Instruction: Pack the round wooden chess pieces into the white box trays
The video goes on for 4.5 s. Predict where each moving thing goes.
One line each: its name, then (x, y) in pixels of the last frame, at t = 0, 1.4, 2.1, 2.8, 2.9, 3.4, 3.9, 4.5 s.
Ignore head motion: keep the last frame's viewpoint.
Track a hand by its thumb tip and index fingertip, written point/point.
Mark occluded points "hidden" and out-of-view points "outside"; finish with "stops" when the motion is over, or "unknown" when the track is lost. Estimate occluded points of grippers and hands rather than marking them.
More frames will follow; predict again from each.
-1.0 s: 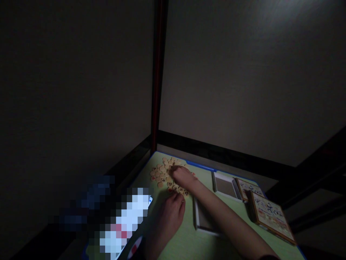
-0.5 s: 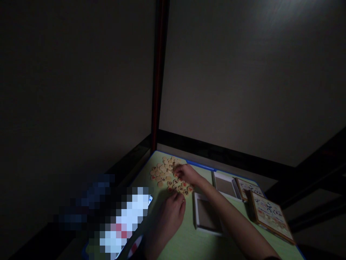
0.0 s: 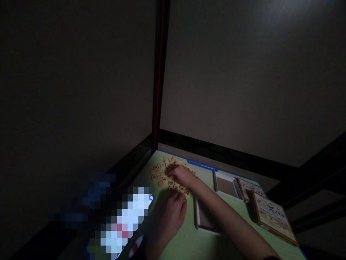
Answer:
round wooden chess piece: (168, 173) (179, 173) hidden hidden hidden hidden hidden hidden
left hand: (183, 201)/(186, 204) (169, 192)/(174, 190) (163, 182)/(167, 184) (166, 185)/(167, 183) (165, 185)/(167, 185) (177, 193)/(178, 196) (168, 198)/(170, 194) (174, 187)/(175, 180)
right hand: (173, 176)/(170, 180) (182, 175)/(175, 177) (201, 175)/(195, 177) (200, 176)/(195, 178) (201, 177)/(195, 178) (180, 170)/(173, 164) (178, 169)/(174, 168) (179, 170)/(175, 170)

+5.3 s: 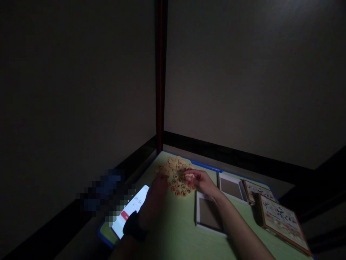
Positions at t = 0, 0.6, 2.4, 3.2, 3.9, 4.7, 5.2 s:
round wooden chess piece: (189, 176) (189, 177) (170, 186) hidden hidden hidden hidden
round wooden chess piece: hidden hidden hidden (177, 164) (200, 169) (189, 169) hidden
left hand: (163, 183)/(166, 181) (163, 183)/(168, 182) (158, 185)/(163, 183) (163, 196)/(170, 189) (169, 194)/(172, 190) stops
right hand: (185, 177)/(183, 175) (187, 177)/(186, 177) (169, 195)/(167, 189) (180, 170)/(176, 169) (203, 171)/(199, 172) (193, 170)/(187, 171) (187, 167)/(184, 167)

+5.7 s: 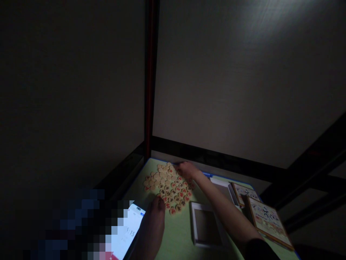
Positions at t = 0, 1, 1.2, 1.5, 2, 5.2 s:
round wooden chess piece: hidden (175, 169) (178, 167) (177, 173) (183, 166) hidden
right hand: (180, 171)/(177, 172) (181, 175)/(175, 174) (183, 172)/(175, 170) (183, 175)/(176, 177) (186, 170)/(181, 170) (169, 182)/(167, 183)

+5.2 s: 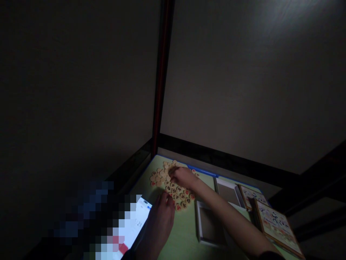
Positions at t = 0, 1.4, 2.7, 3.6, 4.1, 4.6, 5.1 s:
round wooden chess piece: hidden hidden hidden (156, 179) (165, 179) (165, 181) hidden
left hand: (169, 203)/(173, 201) (148, 186)/(154, 185) (157, 195)/(157, 197) (149, 180)/(153, 181) (156, 190)/(156, 194) (155, 191)/(157, 191) (152, 186)/(154, 191)

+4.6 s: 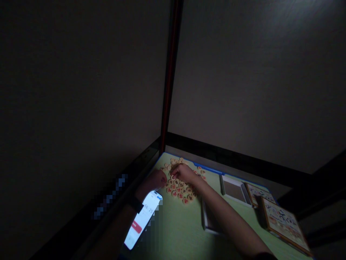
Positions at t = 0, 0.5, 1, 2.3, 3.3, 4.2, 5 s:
round wooden chess piece: hidden hidden hidden (167, 165) (174, 168) hidden hidden
left hand: (163, 185)/(165, 185) (161, 180)/(162, 185) (158, 172)/(163, 171) (160, 172)/(163, 176) (163, 171)/(167, 173) (167, 171)/(169, 174) (165, 168)/(169, 167)
right hand: (175, 177)/(170, 178) (173, 173)/(171, 174) (169, 175)/(164, 173) (170, 169)/(166, 169) (176, 171)/(173, 173) (171, 171)/(169, 173) (175, 167)/(172, 166)

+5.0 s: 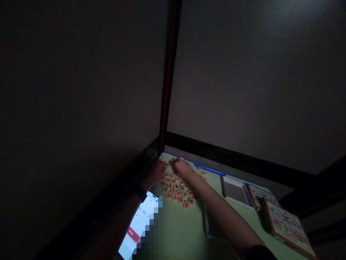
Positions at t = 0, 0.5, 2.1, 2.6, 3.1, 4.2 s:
left hand: (164, 169)/(168, 168) (163, 168)/(167, 169) (164, 172)/(166, 174) (164, 172)/(167, 175) (166, 171)/(168, 174) (173, 171)/(175, 175)
right hand: (174, 168)/(171, 166) (175, 171)/(168, 171) (178, 165)/(174, 166) (176, 169)/(172, 166) (179, 169)/(173, 169) (183, 171)/(178, 171)

